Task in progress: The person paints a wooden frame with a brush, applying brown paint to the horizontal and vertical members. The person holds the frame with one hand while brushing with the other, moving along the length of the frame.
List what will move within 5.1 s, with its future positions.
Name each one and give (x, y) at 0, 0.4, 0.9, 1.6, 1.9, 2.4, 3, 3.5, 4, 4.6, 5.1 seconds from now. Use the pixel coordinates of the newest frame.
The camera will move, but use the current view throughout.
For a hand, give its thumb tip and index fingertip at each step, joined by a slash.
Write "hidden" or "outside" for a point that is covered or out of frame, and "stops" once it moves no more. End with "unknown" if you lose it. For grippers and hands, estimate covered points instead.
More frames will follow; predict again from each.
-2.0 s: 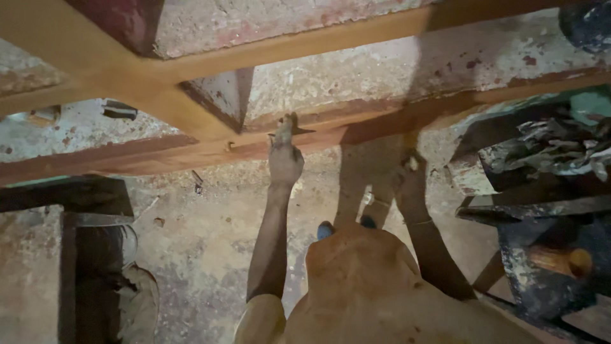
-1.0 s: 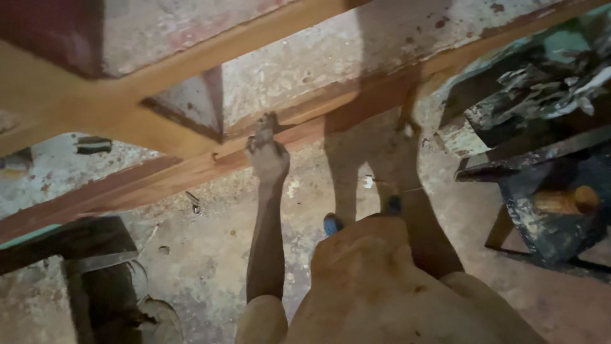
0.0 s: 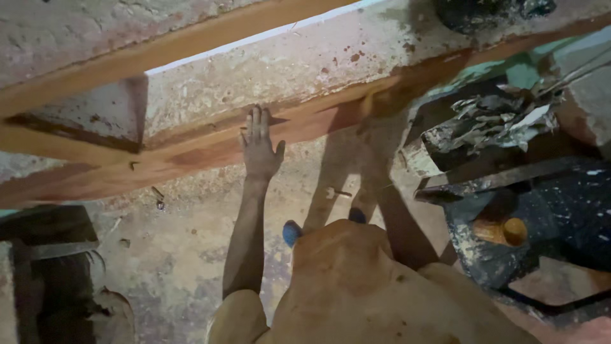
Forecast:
paintbrush with yellowish handle: (367, 111) (367, 104) (462, 84) (412, 93) (463, 96) (335, 123) (378, 110) (386, 108) (343, 118) (406, 96) (376, 110)
left hand: (284, 143)/(263, 109) (283, 139)/(260, 111) (285, 141)/(262, 112) (286, 139)/(263, 109) (285, 138)/(261, 108) (282, 137)/(257, 109) (283, 142)/(257, 112) (282, 142)/(258, 111) (286, 143)/(263, 110) (288, 138)/(264, 108) (311, 135)/(286, 109)
right hand: (363, 140)/(369, 127) (370, 143)/(371, 127) (455, 117)/(471, 103) (410, 134)/(421, 117) (439, 124)/(452, 113) (350, 154)/(352, 139) (365, 141)/(374, 126) (373, 144)/(382, 128) (337, 155)/(343, 132) (406, 131)/(412, 115) (374, 139)/(381, 122)

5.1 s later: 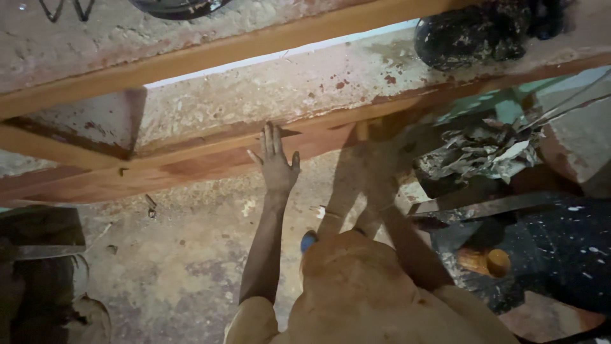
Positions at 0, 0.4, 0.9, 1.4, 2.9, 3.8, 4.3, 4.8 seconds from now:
paintbrush with yellowish handle: (363, 134) (353, 130) (462, 114) (355, 131) (316, 143) (338, 150) (221, 171) (344, 150)
left hand: (297, 153)/(274, 127) (293, 150)/(276, 126) (292, 147)/(275, 124) (291, 147)/(271, 126) (189, 163)/(164, 139) (184, 157)/(162, 131) (191, 152)/(172, 130) (200, 157)/(169, 128)
right hand: (360, 161)/(367, 146) (363, 161)/(367, 145) (439, 142)/(459, 125) (352, 167)/(357, 146) (305, 169)/(312, 159) (328, 172)/(336, 162) (234, 195)/(236, 181) (330, 175)/(344, 163)

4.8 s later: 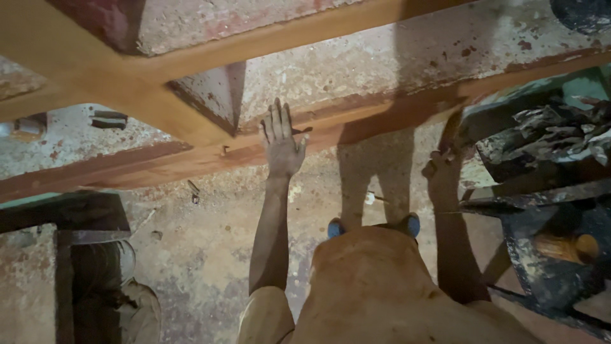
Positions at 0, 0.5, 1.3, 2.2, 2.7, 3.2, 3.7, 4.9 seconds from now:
paintbrush with yellowish handle: (451, 129) (312, 155) (366, 132) (376, 126) (379, 128) (277, 165) (412, 136) (448, 125)
left hand: (308, 136)/(282, 105) (307, 132)/(284, 104) (306, 131)/(279, 103) (305, 129)/(281, 103) (277, 145)/(258, 118) (262, 126)/(255, 114) (285, 140)/(259, 115) (291, 138)/(262, 115)
right hand: (432, 156)/(447, 144) (322, 176)/(323, 175) (359, 154)/(362, 146) (356, 156)/(357, 147) (385, 159)/(386, 146) (290, 182)/(288, 166) (404, 150)/(410, 137) (432, 147)/(446, 133)

